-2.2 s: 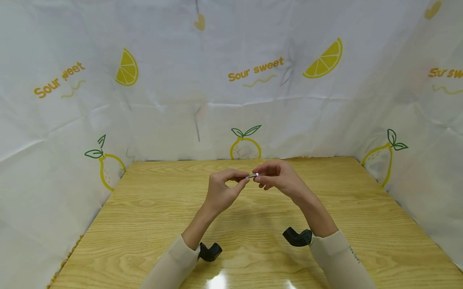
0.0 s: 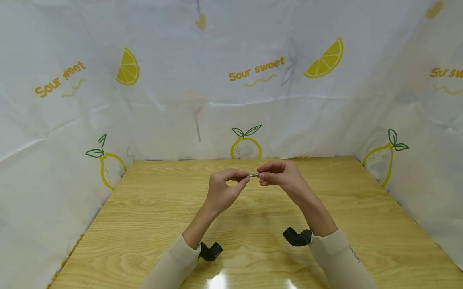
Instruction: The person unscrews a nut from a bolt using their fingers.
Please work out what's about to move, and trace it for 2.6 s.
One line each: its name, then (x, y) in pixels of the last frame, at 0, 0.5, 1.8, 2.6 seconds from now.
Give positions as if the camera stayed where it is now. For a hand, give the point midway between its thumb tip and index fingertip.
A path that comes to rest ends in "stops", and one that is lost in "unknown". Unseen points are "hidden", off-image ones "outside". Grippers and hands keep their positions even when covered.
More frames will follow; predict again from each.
small metal bolt: (252, 176) (253, 176) (235, 186) (235, 195)
small silver nut: (259, 175) (260, 174) (267, 181) (263, 188)
left hand: (255, 179) (255, 178) (240, 189) (237, 198)
right hand: (264, 174) (265, 175) (271, 182) (267, 189)

